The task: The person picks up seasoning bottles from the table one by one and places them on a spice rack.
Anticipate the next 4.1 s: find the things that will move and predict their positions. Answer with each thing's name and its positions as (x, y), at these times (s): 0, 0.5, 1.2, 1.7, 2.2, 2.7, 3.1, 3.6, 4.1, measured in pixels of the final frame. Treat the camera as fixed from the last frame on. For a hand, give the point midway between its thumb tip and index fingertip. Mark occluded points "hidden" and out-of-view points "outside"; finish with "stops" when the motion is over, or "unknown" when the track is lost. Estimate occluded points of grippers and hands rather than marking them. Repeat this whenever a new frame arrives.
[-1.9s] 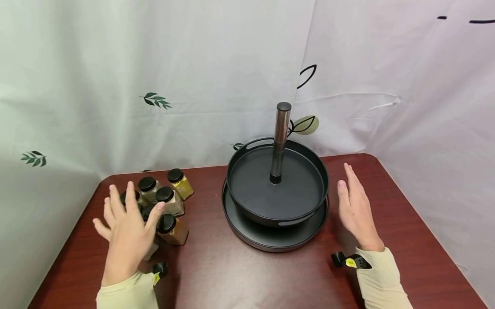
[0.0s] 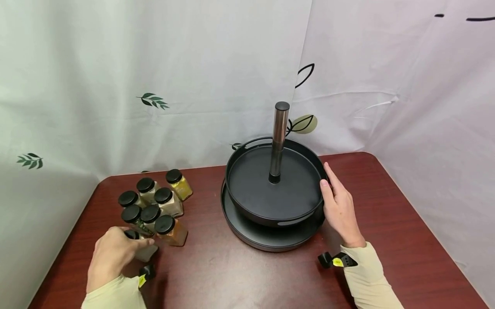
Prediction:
white spice jar with black lid: (142, 245) (140, 243) (136, 239) (127, 235) (116, 229) (114, 222) (123, 209) (148, 190) (169, 167)
left hand: (139, 243) (136, 249) (127, 245) (115, 239) (96, 227) (89, 218) (109, 199) (133, 178) (160, 155)

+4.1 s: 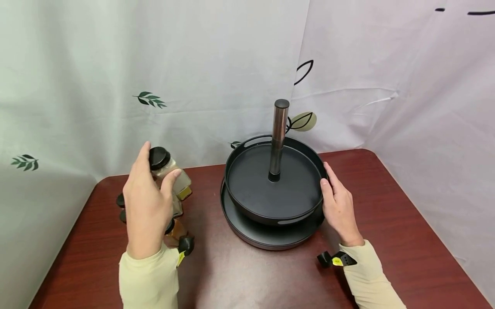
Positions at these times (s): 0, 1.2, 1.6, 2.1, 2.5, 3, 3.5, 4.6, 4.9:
white spice jar with black lid: (167, 168) (229, 154) (236, 156) stops
left hand: (158, 156) (225, 141) (232, 145) (235, 149) (235, 151) (227, 153) (195, 162) (127, 193) (114, 201)

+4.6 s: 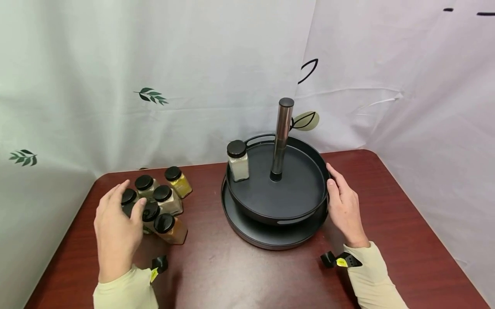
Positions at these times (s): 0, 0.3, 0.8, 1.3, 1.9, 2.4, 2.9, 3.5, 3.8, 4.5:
green herb jar with black lid: (131, 211) (131, 211) (131, 211) (135, 216) (134, 219) (133, 218) (129, 218) (118, 214) (114, 212) (121, 200)
left hand: (127, 191) (114, 199) (120, 213) (125, 215) (121, 219) (122, 220) (113, 217) (94, 212) (88, 210) (99, 193)

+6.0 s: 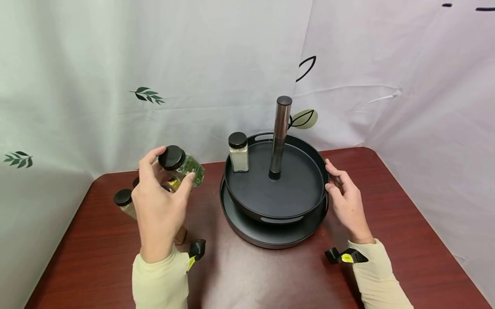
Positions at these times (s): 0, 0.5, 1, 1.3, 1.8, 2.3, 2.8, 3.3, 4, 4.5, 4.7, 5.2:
green herb jar with black lid: (183, 166) (211, 161) (234, 165) (238, 169) stops
left hand: (170, 161) (201, 156) (227, 160) (234, 163) (237, 167) (237, 167) (232, 165) (213, 172) (184, 186) (173, 197) (170, 203) (166, 213)

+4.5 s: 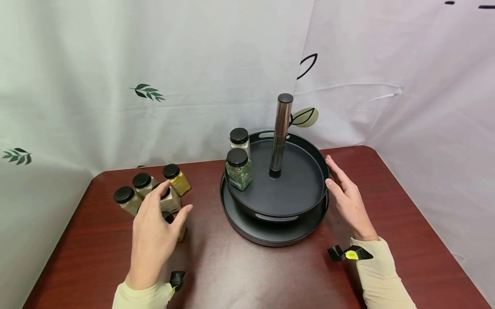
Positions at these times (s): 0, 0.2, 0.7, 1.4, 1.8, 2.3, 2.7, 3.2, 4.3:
left hand: (173, 195) (169, 201) (166, 210) (166, 219) (165, 224) (166, 225) (169, 225) (169, 225) (165, 217)

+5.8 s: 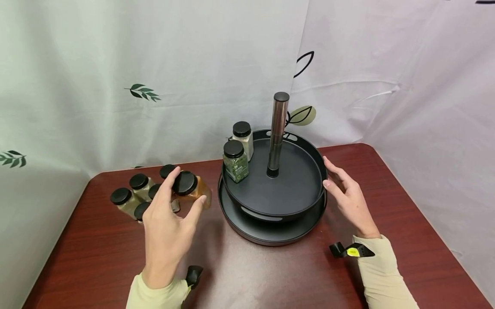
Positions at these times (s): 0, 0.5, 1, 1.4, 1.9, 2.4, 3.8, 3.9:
orange spice jar with black lid: (193, 190) (209, 180) (225, 172) (242, 177) (246, 182) stops
left hand: (185, 183) (202, 172) (220, 164) (240, 168) (245, 173) (245, 175) (201, 181) (197, 182)

